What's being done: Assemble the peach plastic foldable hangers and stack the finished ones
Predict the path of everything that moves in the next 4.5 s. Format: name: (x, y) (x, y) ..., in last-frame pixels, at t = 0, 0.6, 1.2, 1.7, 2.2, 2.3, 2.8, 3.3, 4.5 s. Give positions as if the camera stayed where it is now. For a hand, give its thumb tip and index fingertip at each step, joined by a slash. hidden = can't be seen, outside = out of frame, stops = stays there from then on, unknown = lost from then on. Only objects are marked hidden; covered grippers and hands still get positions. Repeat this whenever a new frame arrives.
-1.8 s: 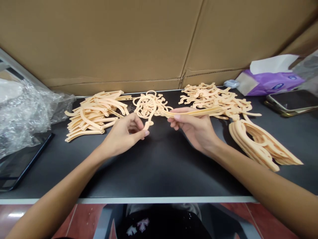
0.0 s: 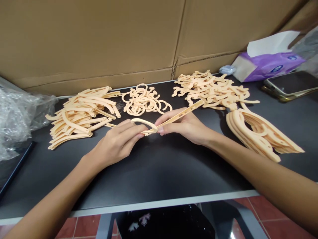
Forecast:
peach hanger hook with attached arm: (146, 129) (147, 133) (149, 134) (150, 135) (150, 137) (151, 137) (150, 133) (146, 131) (141, 123)
peach slotted hanger arm: (180, 116) (180, 116) (180, 116) (181, 117) (179, 118) (179, 118) (177, 118) (172, 118) (160, 135)
left hand: (140, 136)/(148, 132) (142, 138)/(149, 137) (141, 139)/(151, 135) (143, 140)/(150, 139) (144, 141)/(151, 139) (145, 142)/(151, 140) (144, 140)/(147, 140) (144, 138)/(145, 144) (140, 128)/(142, 133)

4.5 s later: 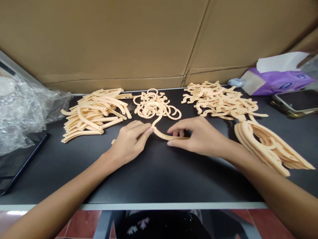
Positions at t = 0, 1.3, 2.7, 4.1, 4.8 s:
peach hanger hook with attached arm: (153, 125) (155, 125) (155, 122) (145, 142) (146, 132)
peach slotted hanger arm: (170, 137) (176, 134) (176, 133) (163, 139) (168, 148)
peach notched hanger end piece: hidden hidden hidden (204, 121) (186, 131)
left hand: (152, 130)/(152, 134) (150, 188)/(153, 159) (143, 133)/(141, 132) (146, 147)/(148, 146) (155, 153)/(162, 145)
right hand: (169, 141)/(169, 136) (177, 187)/(179, 154) (180, 186)/(181, 161) (200, 122)/(192, 121) (183, 132)/(182, 132)

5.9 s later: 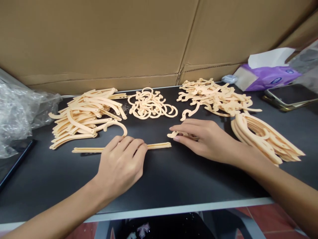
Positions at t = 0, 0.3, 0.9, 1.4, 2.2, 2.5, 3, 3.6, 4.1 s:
peach hanger hook with attached arm: (124, 133) (123, 134) (119, 143) (121, 142) (122, 143) (123, 144) (123, 144) stops
peach notched hanger end piece: (179, 134) (182, 136) (177, 137) (177, 149) (177, 149) (178, 150) (179, 150) (175, 148) (175, 148)
left hand: (141, 149)/(144, 150) (139, 148)/(143, 150) (144, 150)/(146, 151) (143, 150)/(145, 152) (145, 150)/(148, 153) (144, 151)/(149, 153) (148, 152)/(149, 153) stops
right hand: (178, 137)/(170, 132) (176, 139)/(168, 132) (175, 139)/(185, 148) (176, 147)/(186, 156) (177, 148)/(192, 156) (178, 149)/(193, 157) (178, 148)/(192, 156) (179, 148)/(189, 155) (180, 147)/(185, 152)

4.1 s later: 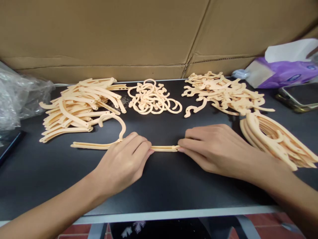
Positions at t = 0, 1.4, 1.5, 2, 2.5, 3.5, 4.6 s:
peach hanger hook with attached arm: (121, 138) (118, 131) (120, 122) (140, 73) (125, 60) (134, 100) (135, 101)
peach slotted hanger arm: (157, 148) (155, 135) (155, 129) (164, 101) (163, 99) (159, 113) (159, 112)
peach notched hanger end piece: (177, 147) (178, 132) (180, 129) (196, 108) hidden hidden hidden
peach notched hanger end piece: hidden hidden hidden hidden hidden (144, 144) (86, 129)
left hand: (150, 150)/(149, 151) (145, 147)/(153, 138) (144, 148)/(154, 138) (146, 152)/(158, 146) (156, 143)/(166, 136) (158, 169)/(162, 161) (108, 130)/(95, 114)
right hand: (183, 146)/(188, 152) (179, 134)/(179, 134) (181, 131)/(181, 131) (195, 115)/(193, 119) (210, 114)/(202, 117) (190, 116)/(186, 120) (189, 116)/(185, 119)

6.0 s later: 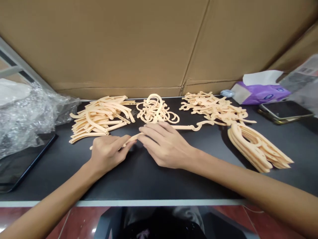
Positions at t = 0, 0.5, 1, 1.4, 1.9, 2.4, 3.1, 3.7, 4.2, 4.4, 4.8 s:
peach hanger hook with attached arm: (154, 118) (153, 121) (160, 122) (170, 127) (172, 129) (172, 128) (169, 127) (167, 127) (164, 127) stops
peach slotted hanger arm: (178, 127) (181, 132) (182, 132) (186, 133) (187, 132) (186, 129) (184, 127) (183, 126) (181, 128) stops
peach notched hanger end piece: (204, 123) (206, 124) (207, 130) (211, 129) (212, 128) (210, 127) (208, 122) (208, 119) (206, 119) stops
peach notched hanger end piece: (92, 147) (87, 146) (120, 132) (125, 132) (127, 134) (126, 138) (126, 143) (127, 144) (127, 145) stops
left hand: (132, 142)/(130, 142) (129, 140)/(125, 133) (121, 135)/(126, 132) (124, 135)/(127, 132) (124, 135)/(126, 133) (125, 139)/(128, 139) (126, 143)/(130, 143) (128, 144)/(131, 144) (128, 145)/(129, 149) (127, 146)/(128, 150) (127, 147)/(128, 151)
right hand: (147, 145)/(140, 138) (138, 138)/(138, 134) (139, 137)/(142, 137) (139, 137)/(144, 138) (142, 137)/(144, 138) (140, 139)/(143, 138) (141, 140)/(145, 142) (142, 140)/(143, 143) (138, 143)/(141, 145) stops

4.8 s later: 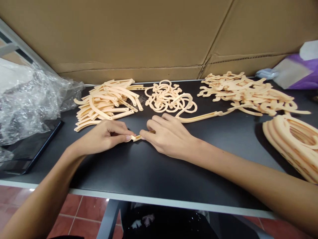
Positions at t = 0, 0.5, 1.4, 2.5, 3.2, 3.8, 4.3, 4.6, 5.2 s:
peach hanger hook with attached arm: (177, 117) (178, 118) (177, 116) (181, 116) (162, 92) (164, 95) (165, 104) (164, 106) (161, 110)
peach slotted hanger arm: (199, 118) (199, 118) (199, 119) (207, 124) (177, 103) (182, 107) (181, 114) (181, 117) (187, 120)
peach notched hanger end piece: (238, 108) (235, 109) (237, 110) (255, 115) hidden hidden (251, 122) (244, 126) (231, 125)
peach notched hanger end piece: (132, 138) (132, 139) (134, 136) (128, 134) (113, 125) (116, 125) (120, 126) (120, 129) (104, 130)
left hand: (133, 138)/(134, 142) (132, 139)/(134, 139) (133, 136)/(134, 140) (137, 134)/(136, 129) (125, 121)/(125, 120) (126, 121)/(127, 115) (130, 123)/(130, 120) (131, 125)/(131, 120) (149, 174)/(153, 146)
right hand: (145, 134)/(148, 137) (145, 134)/(148, 136) (143, 134)/(149, 136) (144, 129)/(150, 132) (185, 119)/(180, 113) (198, 112)/(197, 113) (192, 117)/(190, 118) (189, 119)/(189, 120) (183, 170)/(183, 142)

